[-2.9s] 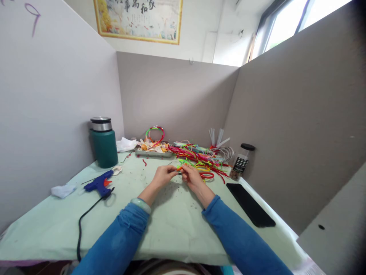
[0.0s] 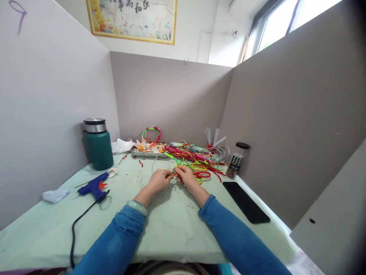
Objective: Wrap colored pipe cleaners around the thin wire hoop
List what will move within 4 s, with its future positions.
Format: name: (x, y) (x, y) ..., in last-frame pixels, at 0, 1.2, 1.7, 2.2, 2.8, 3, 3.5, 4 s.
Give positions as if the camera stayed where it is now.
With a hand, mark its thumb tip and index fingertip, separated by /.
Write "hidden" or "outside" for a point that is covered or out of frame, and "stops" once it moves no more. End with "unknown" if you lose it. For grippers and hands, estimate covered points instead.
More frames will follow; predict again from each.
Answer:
red pipe cleaner: hidden hidden hidden hidden (188, 156) (189, 154) (182, 156) (163, 164)
neon green pipe cleaner: hidden (190, 167) (192, 159) (190, 161) (187, 162) (187, 162) (183, 161) (182, 162)
left hand: (172, 176)/(172, 181) (167, 179)/(168, 180) (168, 180)/(169, 181) (167, 177)/(169, 178) (164, 170)/(164, 172) (165, 171)/(165, 173) (168, 170)/(168, 173) (166, 165)/(165, 167)
right hand: (175, 168)/(176, 173) (189, 173)/(190, 174) (198, 161)/(197, 163) (193, 164)/(193, 167) (192, 157)/(192, 157) (194, 155)/(193, 158) (185, 159)/(183, 159) (170, 174)/(168, 173)

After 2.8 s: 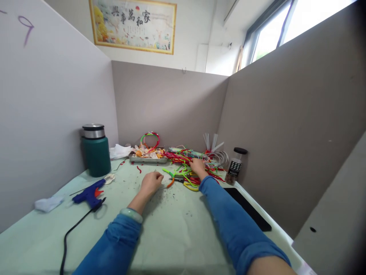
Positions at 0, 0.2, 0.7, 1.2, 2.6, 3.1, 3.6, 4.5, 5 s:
red pipe cleaner: (186, 161) (188, 159) (181, 162) (161, 170) (159, 171) (159, 170) (163, 168) stops
neon green pipe cleaner: (185, 167) (185, 167) (181, 167) (180, 168) (176, 167) (181, 170) (167, 172) (160, 170) (159, 170)
left hand: (162, 176)/(163, 178) (163, 177)/(164, 179) (166, 176)/(166, 179) (164, 170)/(163, 173) (165, 171)/(160, 173) (162, 169)/(160, 172) (167, 171)/(167, 174) (167, 169)/(167, 170) (162, 167)/(164, 172)
right hand: (190, 162)/(191, 163) (192, 160)/(192, 163) (184, 165)/(181, 165) (168, 180)/(166, 179) (176, 173)/(176, 177) (179, 168)/(180, 172) (169, 178)/(167, 180) (166, 184)/(167, 184) (171, 176)/(169, 173)

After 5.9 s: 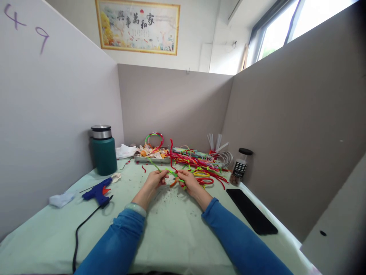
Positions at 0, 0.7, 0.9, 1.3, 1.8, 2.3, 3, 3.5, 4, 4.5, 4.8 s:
red pipe cleaner: (173, 166) (164, 176) (161, 175) (158, 174) (156, 173) (166, 178) (165, 174) (160, 167) (155, 169) (155, 173) (160, 165)
neon green pipe cleaner: (161, 170) (168, 170) (168, 170) (173, 166) (167, 178) (178, 176) (181, 164) (186, 178) (181, 167) (180, 159) (187, 164)
left hand: (169, 170)/(169, 172) (171, 175)/(171, 180) (171, 173)/(171, 179) (171, 174)/(171, 177) (171, 173)/(170, 176) (175, 178)/(171, 186) (169, 173)/(171, 175) (161, 166)/(163, 170) (173, 172)/(173, 175) (176, 177)/(175, 184) (176, 176)/(174, 181)
right hand: (177, 174)/(177, 174) (173, 182)/(170, 175) (174, 179)/(172, 176) (176, 175)/(175, 175) (175, 179)/(174, 177) (180, 173)/(177, 170) (185, 167)/(183, 166) (182, 170)/(181, 170) (178, 172)/(176, 172) (177, 170)/(175, 171) (176, 173)/(177, 173)

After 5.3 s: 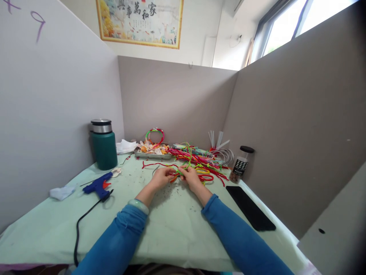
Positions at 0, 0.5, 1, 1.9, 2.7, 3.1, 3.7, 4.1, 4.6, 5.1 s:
red pipe cleaner: (164, 165) (172, 162) (173, 166) (171, 165) (173, 166) (173, 166) (171, 164) (171, 165) (172, 166) (174, 168)
left hand: (175, 177)/(176, 174) (172, 173)/(176, 174) (174, 174)/(175, 172) (172, 171)/(171, 173) (168, 172)/(173, 173) (175, 173)/(176, 171) (174, 173)/(174, 173) (173, 169)/(173, 174) stops
right hand: (179, 168)/(180, 169) (179, 168)/(180, 168) (178, 169)/(180, 169) (180, 166)/(179, 170) (178, 168)/(180, 174) (178, 170)/(180, 177) (194, 151)/(195, 158) (178, 169)/(174, 165) (179, 169)/(176, 170) (177, 171)/(174, 172)

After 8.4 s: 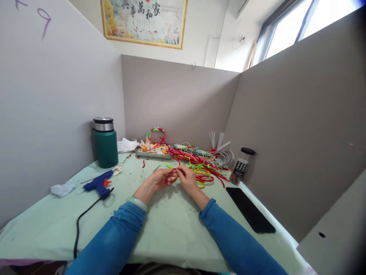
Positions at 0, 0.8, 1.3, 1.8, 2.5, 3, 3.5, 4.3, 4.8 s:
red pipe cleaner: (178, 164) (179, 164) (174, 167) (174, 166) (178, 165) (180, 165) (185, 172) (176, 171) (171, 176)
left hand: (174, 170)/(175, 172) (175, 171)/(175, 175) (176, 174)/(175, 175) (173, 176)/(174, 177) (174, 174)/(173, 175) (179, 182)/(178, 181) (177, 182)/(176, 182) (174, 166)/(174, 167) (162, 159)/(169, 163)
right hand: (178, 170)/(175, 171) (178, 171)/(176, 174) (178, 172)/(176, 174) (176, 175)/(175, 177) (180, 167)/(181, 167) (182, 167)/(183, 168) (187, 165)/(188, 167) (177, 172)/(178, 175) (175, 179)/(178, 182)

